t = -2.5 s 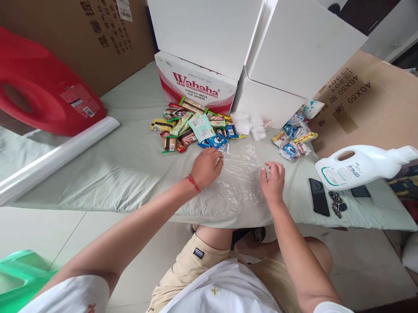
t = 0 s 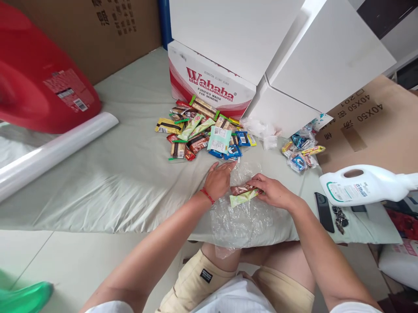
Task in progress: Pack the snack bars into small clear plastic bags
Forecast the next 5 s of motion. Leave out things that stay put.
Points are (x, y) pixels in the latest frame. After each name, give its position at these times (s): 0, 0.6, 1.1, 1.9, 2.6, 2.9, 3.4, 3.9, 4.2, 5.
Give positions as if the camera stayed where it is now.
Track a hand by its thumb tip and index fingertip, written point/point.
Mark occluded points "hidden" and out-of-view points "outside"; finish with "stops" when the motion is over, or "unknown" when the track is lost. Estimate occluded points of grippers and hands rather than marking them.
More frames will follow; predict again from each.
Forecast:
clear plastic wrap sheet: (242, 209) (241, 211) (245, 207) (243, 206) (245, 208) (241, 209) (240, 198) (246, 201) (247, 200) (244, 197)
light green snack bars: (195, 127) (195, 127) (195, 127) (185, 132) (216, 113) (233, 186) (230, 195) (237, 190) stops
yellow snack bar: (231, 122) (231, 122) (231, 121) (194, 131) (234, 123) (245, 188) (239, 197) (268, 158) (233, 138) (233, 138)
left hand: (227, 174)/(237, 163) (227, 177)/(238, 167) (229, 179)/(237, 172) (229, 178)/(236, 172) (230, 177)/(236, 172) (230, 179)/(236, 170) (224, 170)/(232, 166) (225, 171)/(232, 169) (221, 167)/(227, 164) (222, 167)/(220, 169)
right hand: (259, 195)/(244, 186) (246, 186)/(239, 178) (233, 121)/(233, 120) (195, 125)/(188, 123) (224, 131)/(220, 119) (252, 188)/(239, 182) (246, 196)/(234, 189) (264, 164)/(263, 159) (243, 130)/(244, 124) (241, 217)/(236, 218)

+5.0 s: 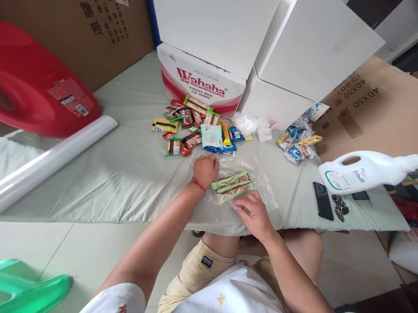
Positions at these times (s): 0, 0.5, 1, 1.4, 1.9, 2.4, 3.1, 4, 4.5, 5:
clear plastic wrap sheet: (239, 188) (236, 192) (236, 195) (234, 202) (231, 186) (238, 197) (238, 202) (225, 188) (225, 187) (222, 187)
brown and green snack bar pair: (234, 191) (233, 191) (234, 190) (226, 195) (229, 191) (239, 189) (238, 188) (228, 192) (226, 190) (223, 191)
light green snack bars: (229, 181) (229, 181) (229, 181) (229, 181) (227, 178) (233, 177) (229, 181) (221, 184) stops
left hand: (217, 160)/(216, 163) (217, 159)/(215, 162) (217, 158)/(215, 161) (217, 159)/(215, 161) (224, 161)/(223, 164) (227, 188)/(226, 192) (224, 203)/(231, 198) (223, 203)/(222, 182) (219, 201)/(220, 197) (197, 185)/(198, 177)
right hand: (236, 206)/(231, 207) (250, 186)/(243, 185) (209, 282)/(201, 272) (234, 191)/(225, 185) (241, 171)/(243, 151) (252, 177)/(247, 177) (251, 221)/(247, 205) (229, 173)/(226, 174) stops

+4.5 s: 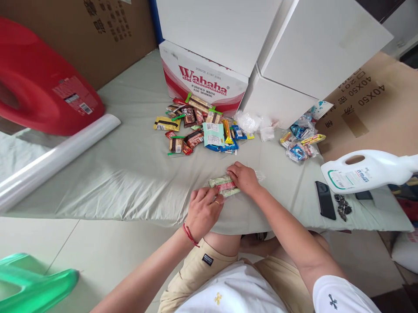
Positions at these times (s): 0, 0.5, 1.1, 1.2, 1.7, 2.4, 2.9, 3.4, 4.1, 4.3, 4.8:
clear plastic wrap sheet: (227, 185) (224, 186) (239, 183) (240, 182) (237, 184) (240, 183) (238, 182) (238, 184) (245, 182) stops
brown and green snack bar pair: (228, 189) (225, 189) (239, 186) (239, 186) (236, 187) (236, 186) (235, 185) (235, 187) (236, 187) (239, 185) (239, 185)
light green snack bars: (220, 181) (221, 181) (238, 177) (238, 178) (238, 179) (235, 179) (233, 179) (233, 181) (238, 181) (242, 179) (241, 178)
left hand: (221, 199)/(222, 196) (200, 183)/(201, 175) (226, 191)/(230, 178) (226, 191)/(230, 178) (227, 190)/(230, 178) (212, 185)/(209, 184) (208, 184)/(203, 176) (210, 183)/(205, 183) (221, 187)/(224, 183) (224, 190)/(228, 183) (228, 191)/(229, 181)
right hand: (229, 172)/(228, 173) (228, 172)/(228, 173) (254, 174)/(251, 168) (258, 176)/(255, 172) (246, 178)/(240, 169) (226, 194)/(222, 181) (226, 194)/(222, 181) (227, 195)/(223, 182) (228, 194)/(228, 181) (232, 196)/(223, 188) (238, 194)/(226, 189)

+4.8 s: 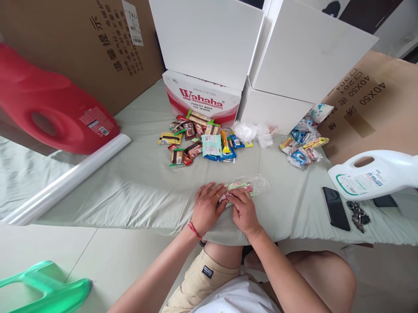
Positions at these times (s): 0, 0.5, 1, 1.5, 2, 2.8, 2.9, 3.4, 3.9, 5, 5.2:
clear plastic wrap sheet: (243, 189) (242, 190) (232, 194) (238, 189) (236, 191) (227, 197) (226, 197) (224, 198) (222, 192) (227, 196) (227, 200)
brown and green snack bar pair: (238, 193) (240, 194) (232, 198) (241, 192) (237, 194) (227, 201) (225, 201) (224, 199) (222, 195) (231, 196) (231, 200)
light green snack bars: (236, 186) (238, 187) (230, 190) (238, 185) (236, 185) hidden hidden hidden (221, 186) (218, 191) (221, 201)
left hand: (226, 200)/(227, 189) (227, 201)/(230, 189) (227, 200)/(231, 190) (225, 201)/(232, 187) (227, 200)/(230, 187) (221, 196)/(229, 187) (218, 194)/(228, 187) (220, 203)/(228, 188) (220, 202)/(224, 176) (223, 183)/(234, 184) (207, 176)/(226, 179)
right hand: (234, 202)/(222, 198) (258, 179)/(262, 183) (240, 186)/(238, 190) (230, 204)/(225, 191) (248, 196)/(240, 191) (228, 207)/(222, 190) (227, 206)/(221, 191) (227, 205)/(223, 189) (231, 200)/(221, 192) (231, 199)/(228, 200) (234, 200)/(228, 206)

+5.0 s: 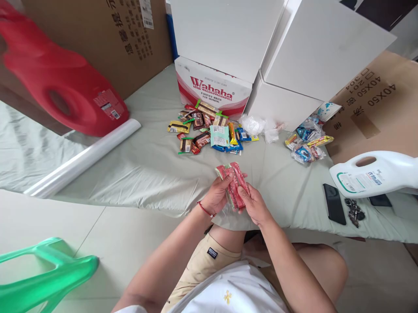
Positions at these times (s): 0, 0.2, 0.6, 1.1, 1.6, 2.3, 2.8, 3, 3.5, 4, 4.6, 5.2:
clear plastic wrap sheet: (234, 184) (235, 188) (231, 191) (246, 193) (238, 189) (282, 176) (309, 144) stops
brown and green snack bar pair: (238, 184) (239, 188) (233, 191) (249, 193) (244, 189) (286, 176) (310, 145) stops
light green snack bars: (226, 179) (229, 189) (226, 190) (243, 192) (232, 185) (277, 177) (306, 142) stops
small folded clear plastic bag: hidden hidden hidden hidden hidden hidden hidden hidden (268, 124) (266, 125) (249, 194) (240, 193)
left hand: (232, 171)/(242, 174) (218, 164)/(234, 168) (233, 168)/(229, 171) (222, 167)/(234, 169) (243, 183)/(238, 184) (206, 200)/(207, 195) (186, 200)/(192, 197) (183, 192)/(185, 191) (196, 191)/(191, 204) (192, 192)/(190, 205) (249, 203)/(244, 195) (223, 191)/(227, 190)
right hand: (239, 187)/(234, 188) (242, 187)/(234, 194) (237, 189)/(232, 190) (249, 192)/(240, 194) (236, 196)/(237, 194) (282, 175)/(282, 178) unknown

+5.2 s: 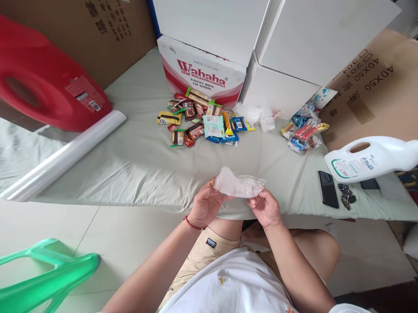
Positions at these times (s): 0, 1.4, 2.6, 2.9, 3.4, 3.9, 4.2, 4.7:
small folded clear plastic bag: (238, 184) (213, 187) (247, 157) (246, 159) (245, 157) stops
left hand: (220, 183)/(224, 181) (210, 194)/(217, 189) (245, 165)/(243, 158) (243, 162)/(243, 158) (242, 159)/(240, 159) (227, 150)/(223, 151) (231, 147)/(234, 149) (241, 154)/(234, 154)
right hand: (258, 193)/(257, 192) (245, 135)/(244, 137) (246, 164)/(241, 160) (244, 166)/(241, 164) (244, 165)/(245, 162) (258, 160)/(261, 159) (261, 159)/(263, 160) (256, 160)/(260, 156)

